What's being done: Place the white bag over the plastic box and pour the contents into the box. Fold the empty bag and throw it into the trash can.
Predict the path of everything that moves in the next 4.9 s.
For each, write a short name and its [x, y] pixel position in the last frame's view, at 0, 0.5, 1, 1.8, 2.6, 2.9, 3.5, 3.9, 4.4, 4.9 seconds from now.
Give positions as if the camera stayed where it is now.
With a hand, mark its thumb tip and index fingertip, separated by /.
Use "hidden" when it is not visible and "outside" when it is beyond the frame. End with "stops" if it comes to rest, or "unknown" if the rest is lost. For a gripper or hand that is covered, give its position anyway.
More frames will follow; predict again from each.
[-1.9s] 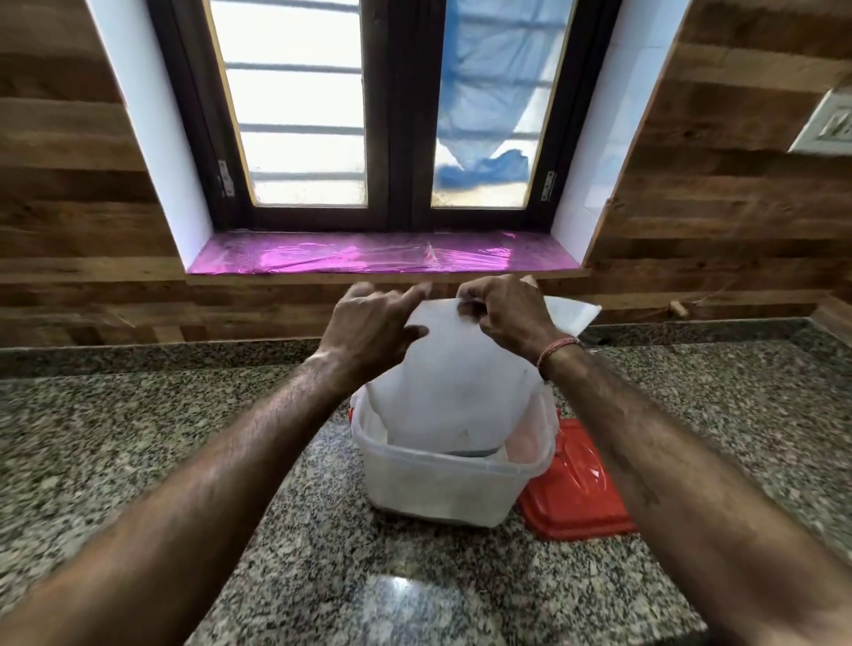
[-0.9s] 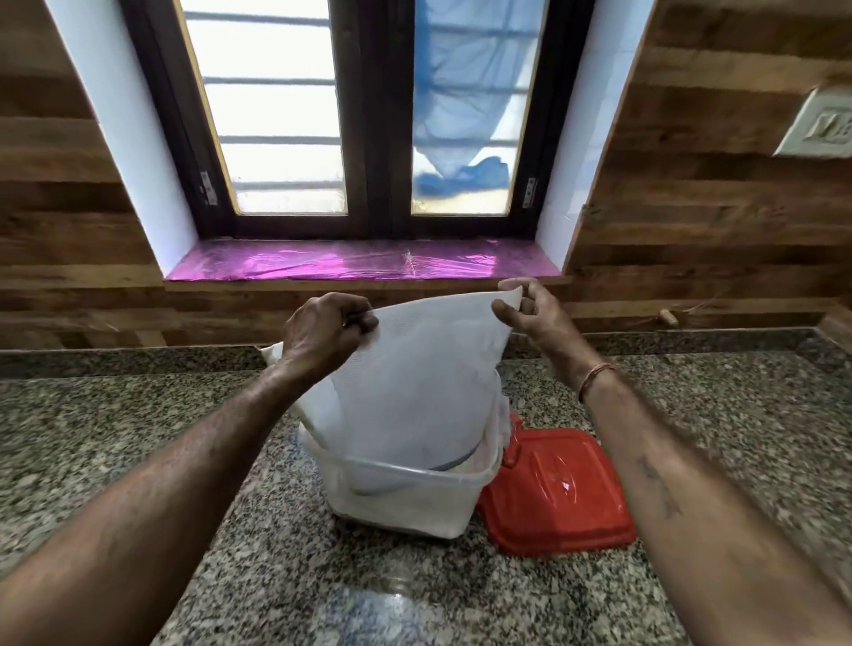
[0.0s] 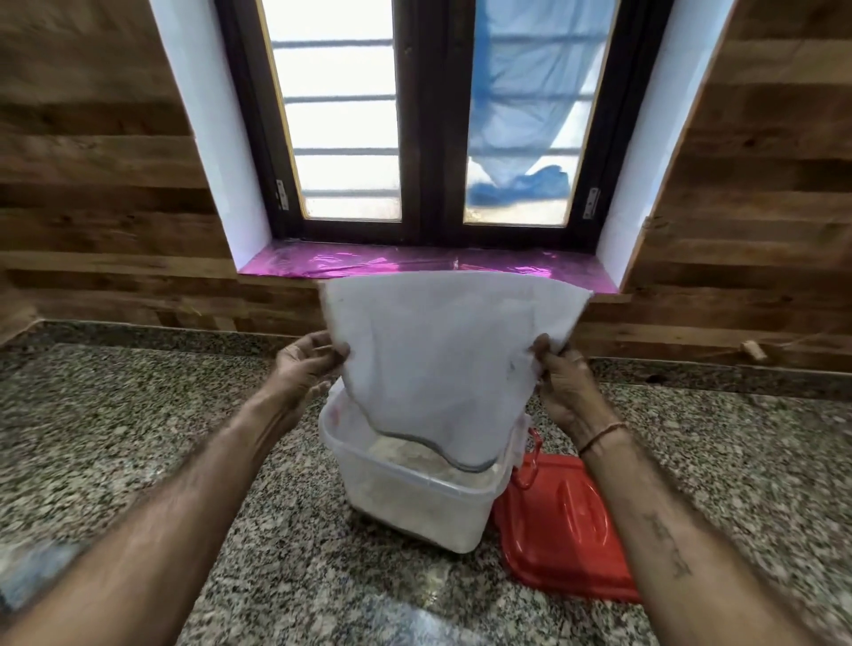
white plastic zip bag: [443, 360] [440, 369] [428, 382] [427, 348] [432, 320] [406, 300] [200, 387] [218, 436] [223, 442] [220, 446]
left hand: [352, 347]/[340, 340] [357, 358]/[357, 354] [355, 375]/[348, 365] [337, 344]/[333, 336] [341, 319]/[330, 318] [316, 301]/[299, 301] [125, 406]/[104, 414] [138, 445]/[120, 462] [143, 468]/[149, 453] [137, 481]/[135, 476]
right hand: [528, 337]/[525, 337] [532, 356]/[533, 347] [513, 389]/[509, 373] [514, 350]/[520, 346] [516, 339]/[512, 327] [489, 312]/[492, 307] [273, 364]/[279, 369] [299, 425]/[301, 432] [297, 440]/[301, 448] [287, 456]/[292, 453]

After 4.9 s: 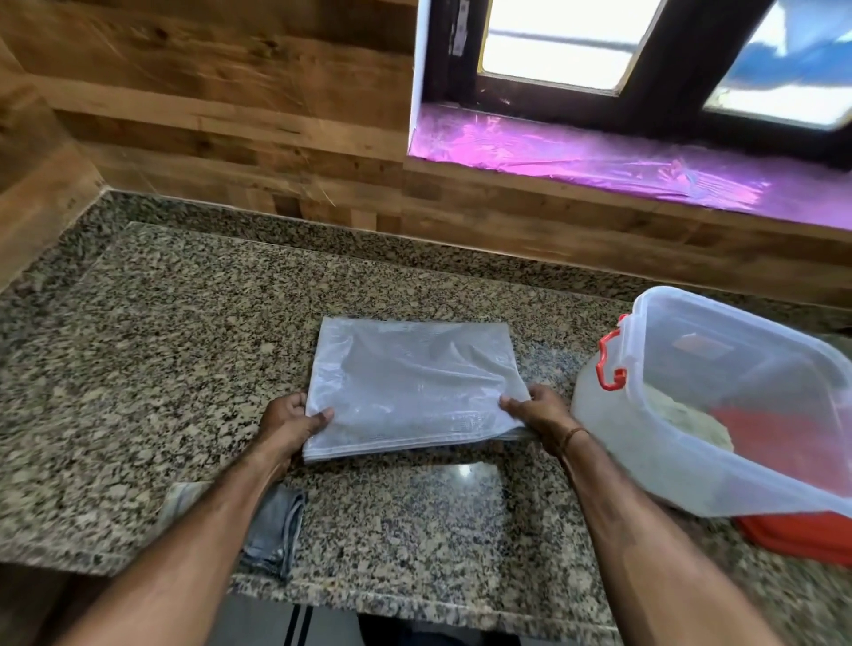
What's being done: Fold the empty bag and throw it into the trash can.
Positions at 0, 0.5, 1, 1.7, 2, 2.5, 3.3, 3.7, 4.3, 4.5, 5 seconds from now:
translucent plastic box: [719, 406] [719, 406] [719, 406] [719, 406] [736, 411] [740, 409] [768, 463] [768, 463] [768, 463] [768, 463] [731, 473]
red plastic lid: [796, 513] [796, 513] [796, 513] [796, 513] [798, 482] [806, 488] outside [822, 360] [767, 389] [760, 389] [757, 389]
left hand: [331, 419]/[324, 412] [343, 430]/[313, 410] [486, 318]/[439, 298] outside/[849, 403] outside/[851, 383] outside/[838, 373] outside [796, 320]/[738, 276] [717, 351]/[644, 309] [732, 361]/[650, 367] [717, 356]/[630, 333]
right hand: [501, 403]/[503, 399] [492, 428]/[512, 408] [556, 333]/[571, 297] outside [839, 487]/outside outside outside outside outside outside outside

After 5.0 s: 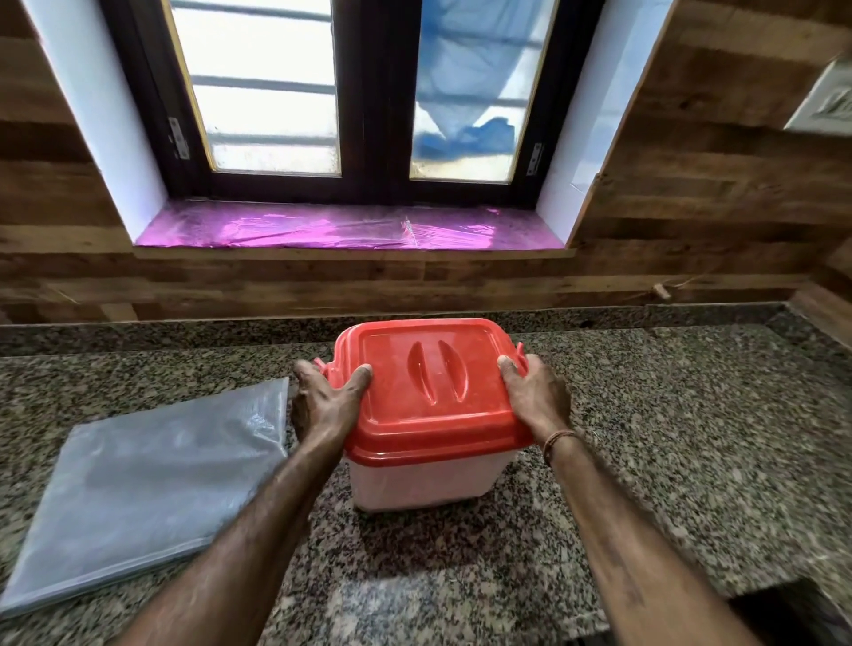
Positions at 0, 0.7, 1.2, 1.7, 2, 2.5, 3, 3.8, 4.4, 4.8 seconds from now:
white plastic zip bag: [153, 482] [153, 482] [153, 482] [153, 482] [153, 482] [192, 479] [241, 486] [296, 537] [265, 442] [273, 532]
translucent plastic box: [426, 464] [429, 413] [419, 362] [418, 363] [425, 348] stops
red plastic lid: [433, 384] [431, 337] [420, 293] stops
left hand: [365, 363]/[310, 362] [373, 313]/[354, 336] [370, 275]/[356, 294] [369, 274]/[337, 292] [271, 364]/[233, 366] [97, 510]/[33, 528] [172, 562]/[161, 551] [209, 548]/[191, 570] [152, 451]/[151, 473] [178, 613]/[171, 642]
right hand: [507, 354]/[519, 367] [491, 316]/[494, 336] [471, 272]/[471, 296] [465, 281]/[483, 283] [372, 335]/[391, 306] [277, 481]/[297, 488] [281, 487]/[286, 489] [367, 498]/[372, 516] [349, 400]/[345, 421] [355, 512]/[376, 521]

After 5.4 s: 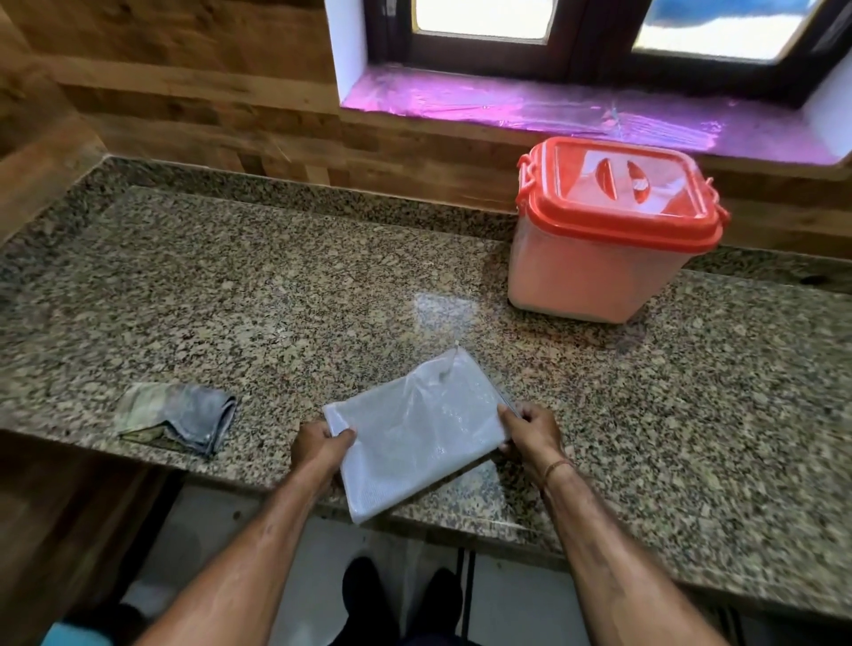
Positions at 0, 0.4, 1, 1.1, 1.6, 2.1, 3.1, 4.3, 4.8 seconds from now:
white plastic zip bag: [417, 432] [424, 433] [430, 430] [429, 425] [433, 341] [420, 420] [66, 634] outside outside
light blue dustpan: [69, 635] [69, 635] [69, 635] [69, 635] [69, 635] [69, 635] [69, 635] [101, 639] [153, 568]
left hand: [352, 436]/[346, 437] [361, 451]/[356, 406] [401, 404]/[384, 401] [401, 395]/[389, 409] [386, 335]/[393, 355] [398, 434]/[373, 432] outside outside outside
right hand: [501, 409]/[512, 424] [507, 400]/[517, 404] [472, 430]/[467, 433] [475, 422]/[468, 425] [494, 342]/[480, 361] [467, 441]/[479, 433] outside outside [134, 644]/[141, 639]

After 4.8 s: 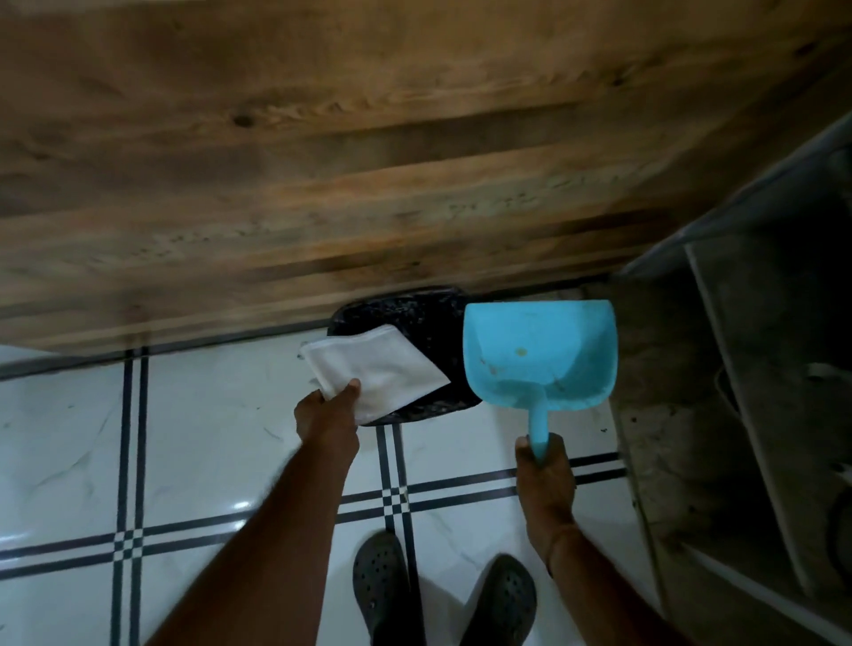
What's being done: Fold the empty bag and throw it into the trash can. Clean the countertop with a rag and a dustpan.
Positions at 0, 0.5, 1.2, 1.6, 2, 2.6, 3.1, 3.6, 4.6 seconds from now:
white plastic zip bag: [373, 372] [407, 359] [412, 353] [412, 353] [412, 353] [412, 353] [412, 353] [412, 353] hidden
light blue dustpan: [539, 354] [551, 359] [629, 430] outside outside outside outside outside outside
left hand: [362, 380]/[351, 390] [406, 369]/[394, 375] [508, 546]/[454, 512] unknown
right hand: [519, 443]/[526, 447] [521, 442]/[527, 436] outside unknown

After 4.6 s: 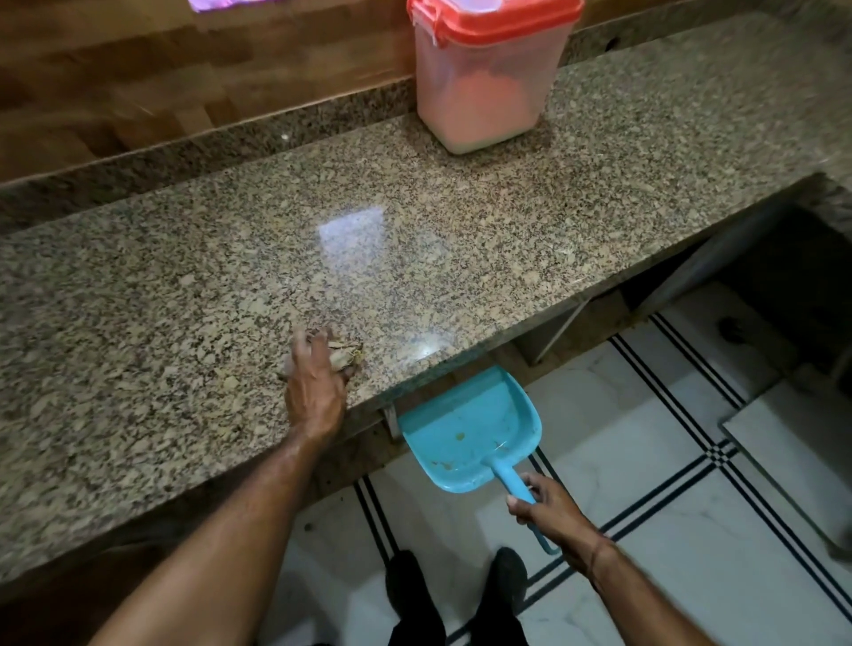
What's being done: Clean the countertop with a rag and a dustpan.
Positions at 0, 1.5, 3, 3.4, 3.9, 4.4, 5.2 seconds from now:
light blue dustpan: [473, 429] [506, 393] [519, 362] [529, 372] [535, 365] [487, 383] [456, 398]
grey-green cloth rag: [330, 357] [310, 345] [440, 269] [334, 255] [299, 242] [381, 252] [296, 284]
left hand: [334, 369]/[327, 334] [319, 339]/[301, 337] [437, 266]/[434, 254] [336, 261]/[316, 251] [309, 252]/[285, 239] [379, 260]/[373, 234] [307, 294]/[286, 277]
right hand: [510, 506]/[507, 492] [555, 446]/[548, 438] [561, 413]/[554, 403] [566, 417]/[564, 418] [566, 411]/[563, 414] [527, 414]/[525, 415] [509, 415]/[504, 412]

